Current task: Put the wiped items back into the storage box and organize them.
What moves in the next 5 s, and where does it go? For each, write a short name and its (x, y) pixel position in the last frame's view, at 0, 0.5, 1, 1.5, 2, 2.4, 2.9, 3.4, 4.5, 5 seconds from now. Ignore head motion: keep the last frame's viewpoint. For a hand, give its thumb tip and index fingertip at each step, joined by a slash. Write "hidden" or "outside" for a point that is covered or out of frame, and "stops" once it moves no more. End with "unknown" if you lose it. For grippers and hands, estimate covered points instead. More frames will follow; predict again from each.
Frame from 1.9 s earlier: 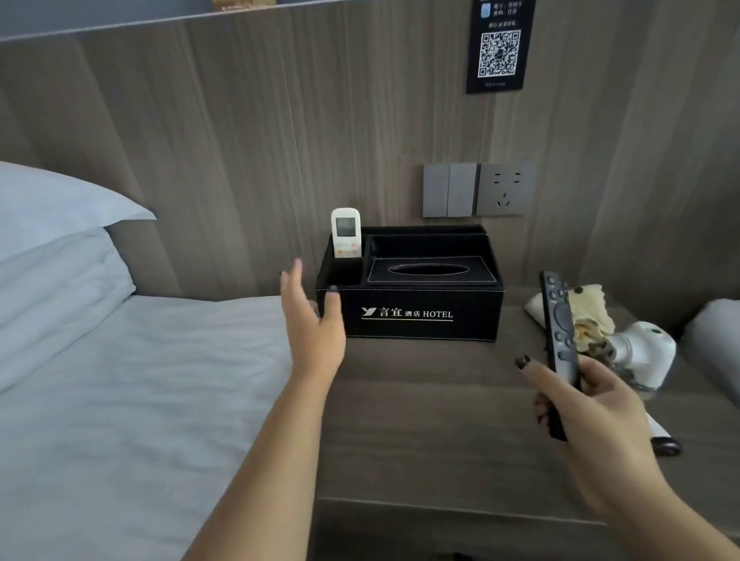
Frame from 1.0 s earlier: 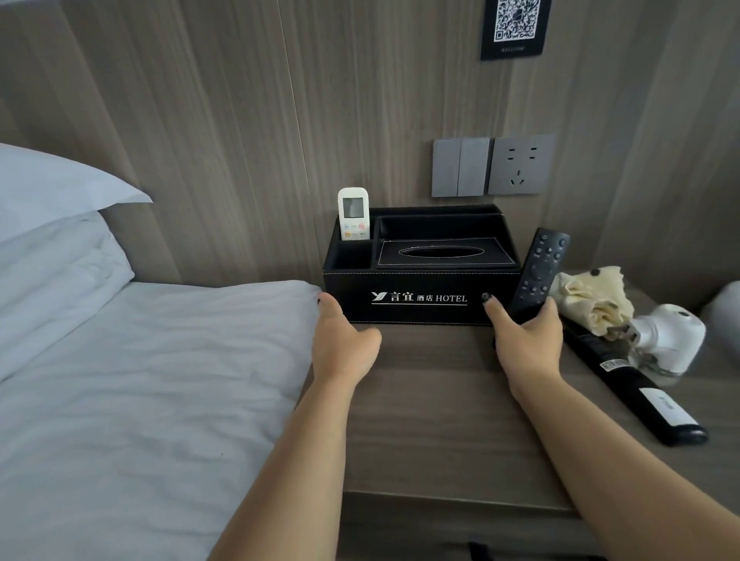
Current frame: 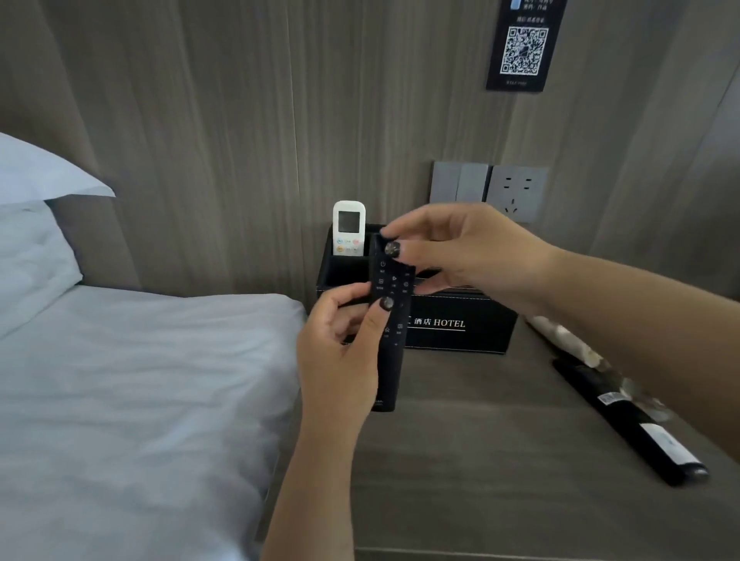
slim black remote control: (388, 323) (384, 178) (354, 198) (343, 245) stops
black remote control with white labels: (628, 418) (628, 418) (628, 418) (628, 418) (628, 418) (628, 418) (633, 419) (578, 426) (495, 387) (467, 384)
white plug-in mosquito repellent: (645, 401) (645, 401) (645, 401) (645, 401) (645, 401) (645, 401) (645, 401) (645, 401) (580, 352) (485, 312)
left hand: (386, 299)/(378, 286) (333, 289)/(341, 261) (391, 322)/(368, 290) (397, 331)/(370, 291) (399, 331)/(376, 296) (480, 351)/(466, 308) (568, 426)/(559, 380) (583, 413)/(576, 407) (618, 432)/(532, 357) (509, 354)/(515, 342)
right hand: (399, 254)/(386, 244) (408, 123)/(404, 118) (361, 151)/(357, 144) (337, 230)/(333, 220) (347, 235)/(336, 211) (583, 337)/(571, 318) (630, 443)/(632, 409) (672, 481)/(618, 456) (547, 351)/(540, 309) (490, 290)/(473, 298)

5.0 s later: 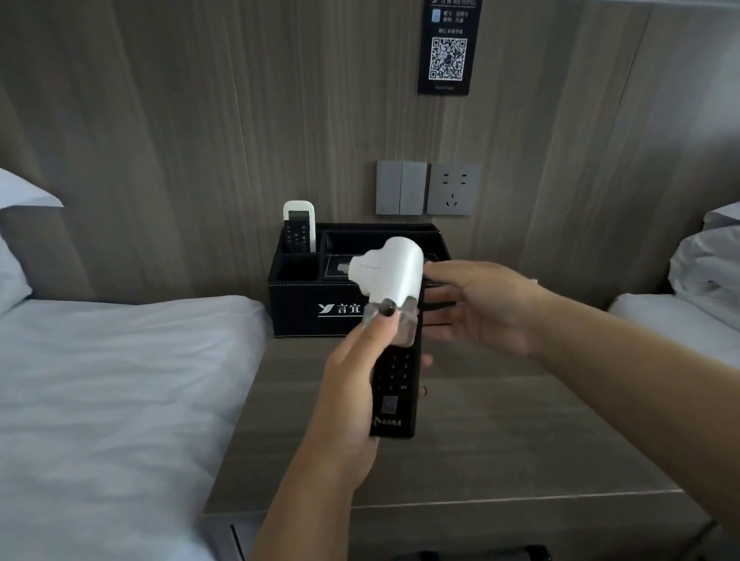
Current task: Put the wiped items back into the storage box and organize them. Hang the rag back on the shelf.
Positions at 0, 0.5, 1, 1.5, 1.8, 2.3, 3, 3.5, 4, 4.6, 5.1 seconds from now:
black remote control with white labels: (398, 355) (326, 225) (294, 259) (293, 251) stops
white plug-in mosquito repellent: (391, 282) (242, 264) (241, 269) (272, 255) (296, 274) (339, 193) (332, 207) (330, 215) stops
cream polka-dot rag: (510, 300) (510, 300) (510, 300) (510, 300) (510, 300) (510, 300) (510, 300) (510, 300) (496, 304) (585, 409) outside
left hand: (409, 316)/(427, 310) (280, 278)/(285, 286) (260, 287)/(263, 283) (271, 275)/(270, 273) (310, 302)/(282, 277) (342, 313)/(328, 267) (351, 329)/(330, 285) (358, 329)/(340, 285) (420, 339)/(410, 293) (532, 357)/(511, 326) (444, 460)/(455, 469)
right hand: (416, 271)/(405, 281) (341, 181)/(336, 161) (299, 239)/(290, 217) (317, 186)/(317, 201) (292, 235)/(298, 252) (333, 182)/(346, 175) (326, 216)/(324, 191) (324, 221)/(328, 177) (487, 311)/(504, 293) (608, 373)/(585, 378) (701, 496)/(694, 536)

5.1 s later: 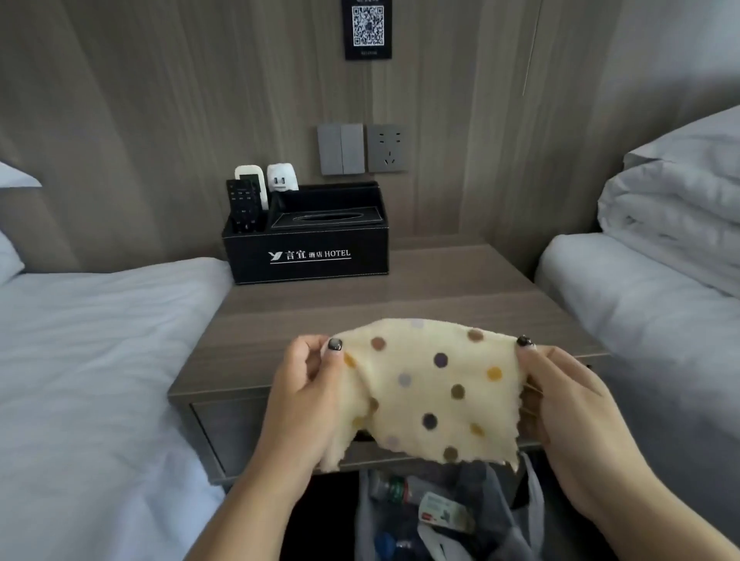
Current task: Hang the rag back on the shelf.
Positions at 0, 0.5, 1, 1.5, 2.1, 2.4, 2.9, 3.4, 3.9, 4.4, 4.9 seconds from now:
cream polka-dot rag: (425, 391) (445, 369) (451, 357) (452, 365) (460, 388) (462, 401) (489, 400) (571, 454) (464, 138) outside outside
left hand: (335, 336)/(345, 343) (363, 358)/(351, 327) (350, 344)/(340, 356) (340, 327)/(344, 321) (347, 359)/(339, 334) (352, 369)/(334, 337) (359, 353)/(350, 354) (362, 316)/(360, 287) (345, 102)/(320, 118) outside outside
right hand: (517, 344)/(506, 369) (552, 311)/(549, 326) (557, 306)/(543, 319) (559, 310)/(554, 320) (566, 349)/(556, 337) (572, 356)/(559, 334) (597, 341)/(593, 338) (732, 299)/(694, 294) (568, 129)/(582, 126) outside outside

